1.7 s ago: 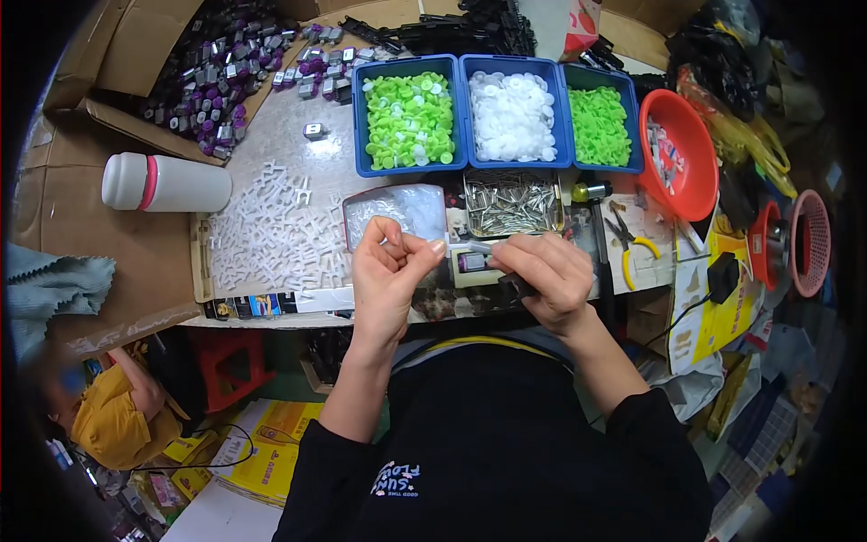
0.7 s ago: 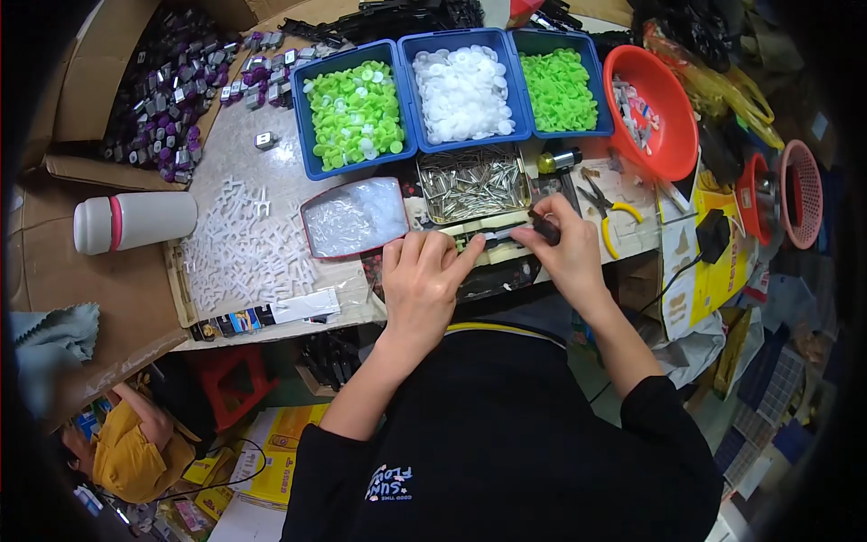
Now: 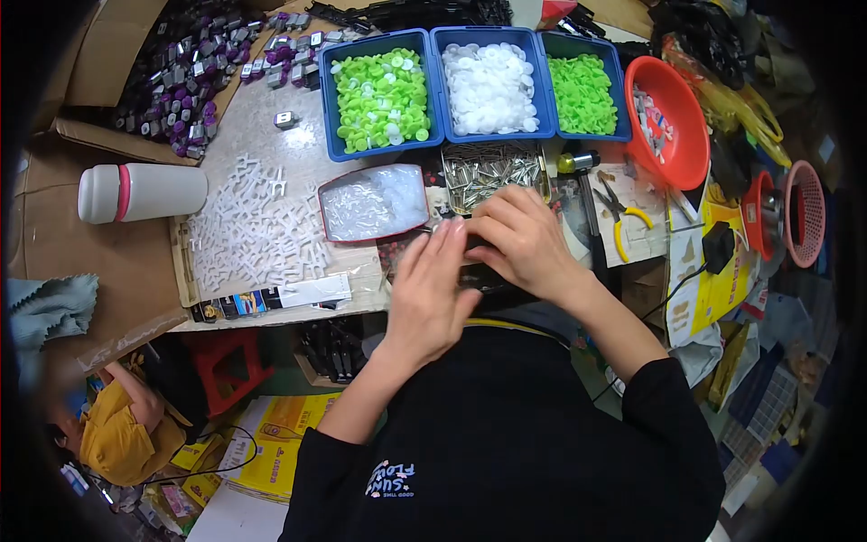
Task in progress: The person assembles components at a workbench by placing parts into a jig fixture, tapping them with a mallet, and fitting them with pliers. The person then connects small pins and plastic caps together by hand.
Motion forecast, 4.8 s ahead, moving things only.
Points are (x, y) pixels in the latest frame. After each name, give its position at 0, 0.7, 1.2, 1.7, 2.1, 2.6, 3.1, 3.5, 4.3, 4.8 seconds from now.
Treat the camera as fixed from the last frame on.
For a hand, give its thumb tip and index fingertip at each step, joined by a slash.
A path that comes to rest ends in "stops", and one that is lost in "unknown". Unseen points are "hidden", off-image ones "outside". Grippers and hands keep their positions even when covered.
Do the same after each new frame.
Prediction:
small mallet with yellow tip: (587, 199) (585, 228) (585, 261) (603, 246) (572, 226) (602, 257) (586, 240) (512, 229) (488, 235) (505, 217)
black plastic cover: (474, 243) (505, 234) (497, 234) (498, 235) (502, 234) (504, 231) (504, 232) (488, 239) (495, 239) (483, 234)
black plastic housing with gears: (499, 236) (505, 238) (497, 238) (498, 239) (502, 238) (503, 235) (504, 236) (488, 244) (456, 242) (463, 240)
left hand: (471, 288)/(459, 226) (495, 289)/(483, 230) (492, 288)/(481, 233) (487, 279)/(481, 229) (484, 285)/(480, 236) (481, 276)/(490, 234) (496, 295)/(484, 233) (494, 295)/(449, 238) (522, 297)/(510, 246) (520, 293)/(513, 245)
right hand: (476, 255)/(473, 228) (583, 248)/(582, 209) (567, 265)/(571, 229) (578, 246)/(581, 220) (567, 242)/(569, 204) (580, 254)/(590, 216) (568, 250)/(573, 211) (511, 240)/(505, 197) (500, 242)/(484, 212) (504, 223)/(484, 183)

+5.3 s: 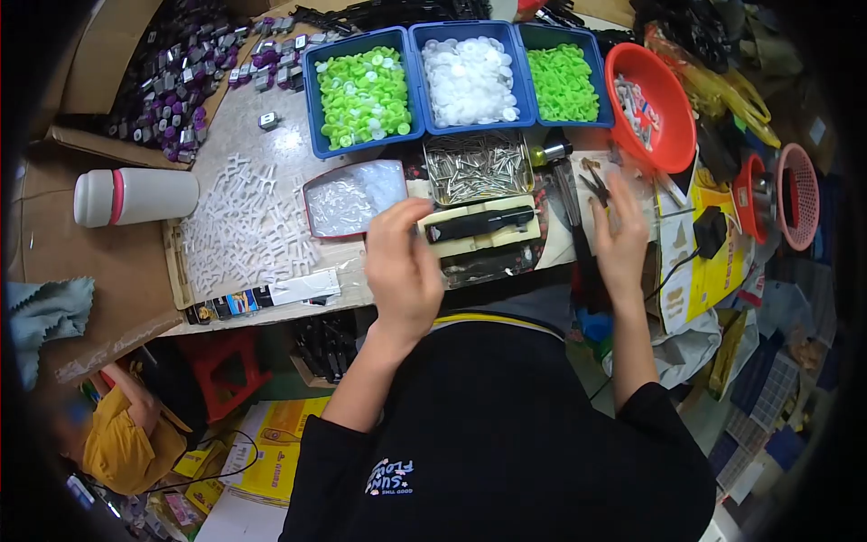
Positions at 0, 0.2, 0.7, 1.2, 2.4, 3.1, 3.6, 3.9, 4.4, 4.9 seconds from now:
yellow-handled pliers: (601, 192) (601, 192) (592, 238) (539, 240) hidden hidden (631, 199) stops
black plastic cover: (480, 224) (517, 215) (497, 217) (487, 246) (342, 327) hidden hidden hidden hidden hidden
black plastic housing with gears: (480, 228) (517, 219) (497, 220) (487, 249) (343, 329) hidden hidden hidden hidden hidden
left hand: (421, 240)/(429, 206) (507, 232)/(505, 202) (502, 226)/(505, 196) (504, 248)/(501, 223) (350, 323)/(345, 317) (296, 337)/(273, 333) (520, 308)/(494, 197) (305, 169)/(385, 129) (310, 200)/(340, 173) (275, 151)/(289, 138)
right hand: (600, 208)/(610, 176) (606, 227)/(630, 190) (583, 237)/(582, 209) (528, 232)/(534, 215) (586, 195)/(578, 161) (603, 150)/(586, 151) (480, 198)/(371, 150) (388, 397)/(297, 330) (656, 40)/(646, 23) (531, 1)/outside

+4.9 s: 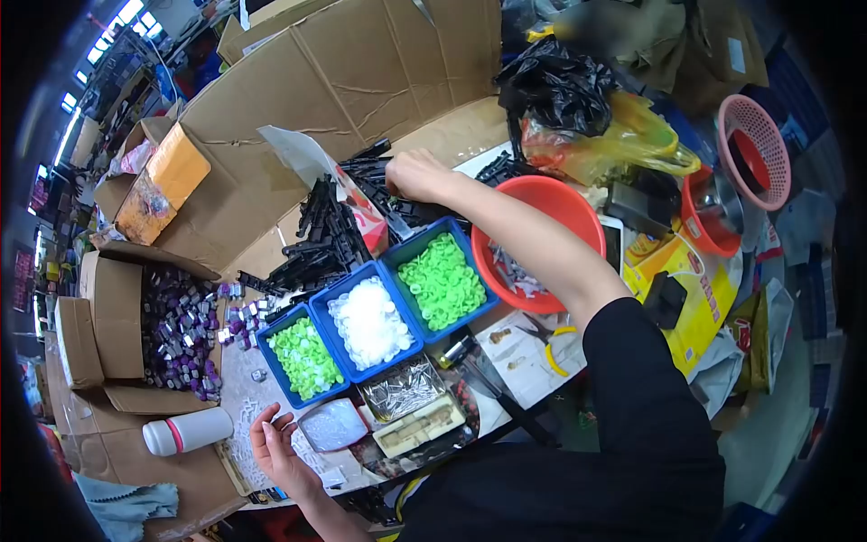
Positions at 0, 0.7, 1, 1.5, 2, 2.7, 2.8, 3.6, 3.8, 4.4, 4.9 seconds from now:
small green plastic cap: hidden hidden hidden (404, 213) (486, 371) (528, 366) (527, 367) (437, 437) (436, 447) (420, 445) (212, 510)
left hand: (262, 424)/(268, 410) (275, 408)/(281, 396) (282, 409)/(290, 397) (348, 363)/(353, 343) (477, 366)/(479, 361) (469, 370)/(476, 379) (478, 379)/(469, 365) (438, 443)/(406, 440) (436, 450)/(413, 455) (420, 447)/(386, 450) (215, 512)/(206, 523)
right hand: (402, 186)/(395, 186) (404, 185)/(401, 183) (403, 190)/(397, 188) (409, 214)/(407, 210) (498, 370)/(488, 360) (534, 357)/(523, 360) (534, 356)/(523, 361) (452, 427)/(442, 426) (440, 444)/(438, 442) (474, 388)/(474, 345) (216, 509)/(180, 492)

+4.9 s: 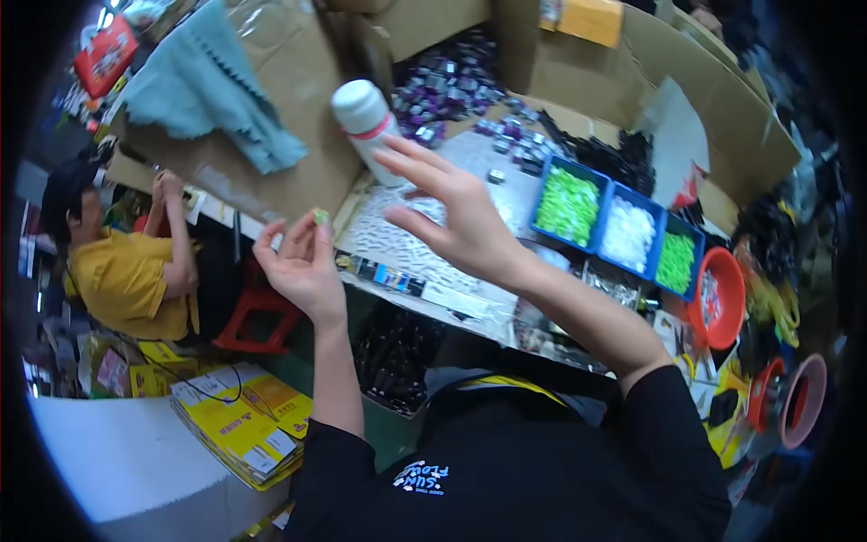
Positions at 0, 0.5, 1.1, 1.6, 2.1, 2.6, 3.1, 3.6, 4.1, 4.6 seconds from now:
small green plastic cap: (321, 215) (304, 192) (282, 160) (277, 164) (271, 168) (284, 183) (334, 176) (331, 154) (564, 214) hidden
light blue cloth: (206, 89) (193, 101) (207, 92) (201, 97) (217, 81) (189, 100) (189, 100) (207, 89) stops
left hand: (323, 220)/(286, 220) (275, 172)/(241, 172) (288, 165)/(249, 183) (293, 169)/(267, 177) (276, 171)/(248, 193) (289, 183)/(260, 215) (278, 157)/(239, 153) (301, 154)/(303, 150) (278, 195)/(247, 177) (340, 218)/(315, 194)
right hand: (390, 211)/(378, 150) (273, 156)/(271, 142) (309, 111)/(311, 119) (298, 153)/(305, 153) (324, 107)/(332, 110) (315, 157)/(310, 144) (337, 173)/(340, 175) (332, 156)/(335, 154) (575, 226)/(577, 221) (728, 277)/(740, 256)

